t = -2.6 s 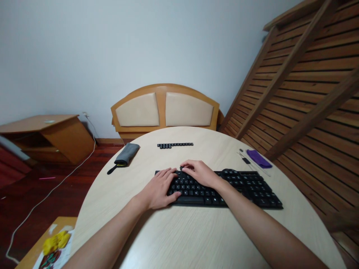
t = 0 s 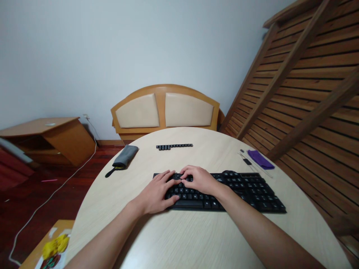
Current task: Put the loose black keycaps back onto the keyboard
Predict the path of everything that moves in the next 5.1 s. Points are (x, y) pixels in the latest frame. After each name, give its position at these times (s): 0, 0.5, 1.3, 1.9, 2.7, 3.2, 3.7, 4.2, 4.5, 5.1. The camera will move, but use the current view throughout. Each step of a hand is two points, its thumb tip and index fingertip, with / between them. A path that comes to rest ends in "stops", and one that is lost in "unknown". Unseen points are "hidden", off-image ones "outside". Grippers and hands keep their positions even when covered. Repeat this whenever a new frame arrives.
black keycap: (160, 149) (160, 149) (159, 148) (163, 164) (163, 175) stops
left hand: (177, 198)/(182, 182) (177, 192)/(178, 176) (159, 151)/(159, 146) (162, 164)/(161, 165) (164, 178)/(165, 180) stops

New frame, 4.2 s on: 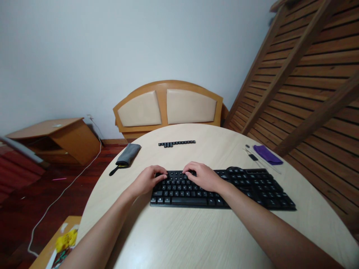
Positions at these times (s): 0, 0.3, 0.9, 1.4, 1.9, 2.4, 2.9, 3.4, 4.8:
black keycap: (165, 146) (165, 146) (165, 146) (165, 146) (165, 146) (165, 146) (166, 146) (163, 148) (179, 174)
left hand: (168, 176)/(168, 177) (167, 176)/(168, 176) (168, 177)/(168, 178) (168, 176)/(167, 178) (167, 175)/(167, 177) (162, 157)/(162, 154) (166, 150)/(165, 144) (164, 151)/(163, 151) (179, 176)/(179, 173)
right hand: (187, 173)/(183, 175) (187, 173)/(183, 175) (187, 173)/(183, 175) (187, 173)/(183, 175) (187, 173)/(183, 175) (187, 173)/(183, 175) (187, 173)/(183, 175) (187, 173)/(184, 175) (181, 177)/(179, 173)

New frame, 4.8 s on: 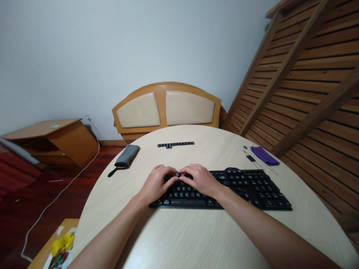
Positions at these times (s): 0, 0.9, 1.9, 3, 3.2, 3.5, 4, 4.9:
black keycap: (178, 175) (170, 176) (170, 177) hidden hidden hidden hidden hidden
black keycap: (171, 147) (171, 147) (171, 147) (171, 147) (171, 147) (171, 147) (173, 149) (181, 173)
left hand: (178, 177)/(178, 174) (170, 177)/(170, 178) (170, 179)/(170, 180) (174, 178)/(172, 168) (175, 180)/(173, 168) (176, 180)/(173, 169) (176, 180)/(173, 169) (175, 183)/(176, 173)
right hand: (180, 178)/(178, 174) (183, 176)/(180, 176) (181, 182)/(174, 177) (180, 171)/(177, 172) (178, 160)/(176, 159) (174, 153)/(172, 147) (173, 152)/(172, 150) (181, 177)/(180, 176)

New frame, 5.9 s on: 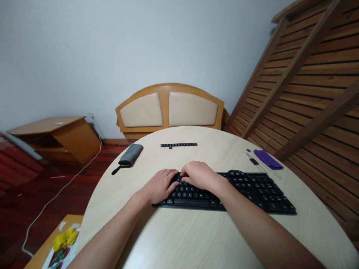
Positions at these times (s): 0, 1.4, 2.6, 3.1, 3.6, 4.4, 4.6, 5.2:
black keycap: (171, 147) (171, 147) (171, 147) (171, 147) (170, 147) (174, 171) (176, 175) (178, 176)
left hand: (179, 183)/(180, 174) (179, 182)/(179, 181) (178, 181)/(179, 179) (170, 156)/(169, 151) (169, 150)/(171, 146) (173, 172)/(174, 170) (175, 176)/(178, 175) (177, 179)/(180, 177)
right hand: (184, 178)/(181, 177) (185, 177)/(183, 177) (199, 181)/(194, 176) (199, 181)/(195, 176) (200, 181)/(196, 176) (199, 180)/(194, 176) (197, 179)/(195, 178) (197, 180)/(197, 179)

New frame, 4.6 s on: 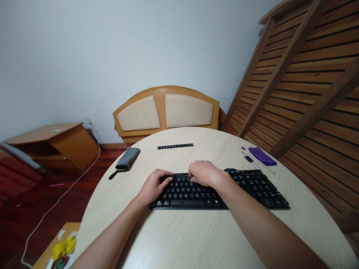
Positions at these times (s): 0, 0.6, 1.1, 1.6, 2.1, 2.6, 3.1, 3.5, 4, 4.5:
black keyboard: (215, 189) (215, 189) (215, 189) (215, 189) (215, 189) (215, 189) (215, 189) (215, 189) (209, 188) (196, 188)
left hand: (171, 177)/(174, 176) (173, 180)/(176, 178) (174, 179)/(177, 179) (174, 179)/(177, 180) (174, 180)/(174, 180) (174, 180)/(174, 180) (174, 180)/(175, 181) (174, 183)/(175, 183) (175, 181)/(176, 176) (187, 191)/(183, 172)
right hand: (193, 179)/(191, 178) (192, 180)/(192, 179) (192, 180)/(193, 179) (192, 180)/(193, 179) (192, 181)/(192, 179) (193, 183)/(192, 177) (190, 185)/(192, 178) (190, 186)/(192, 178) (185, 187)/(188, 180) (195, 158)/(190, 155)

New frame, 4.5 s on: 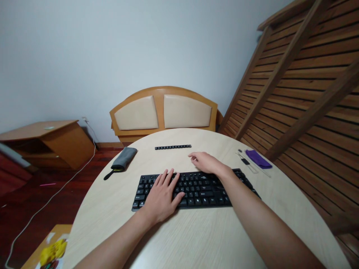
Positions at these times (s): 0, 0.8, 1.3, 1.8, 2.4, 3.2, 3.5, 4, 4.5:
black keycap: (190, 146) (190, 146) (190, 146) (190, 147) (193, 150) (201, 171) stops
right hand: (193, 160)/(188, 157) (193, 148)/(192, 147) (188, 149)/(192, 146) (190, 149)/(194, 148) (194, 152)/(196, 152) (202, 174)/(200, 171) (201, 175)/(199, 172) (203, 172)/(199, 171) (203, 172)/(199, 171)

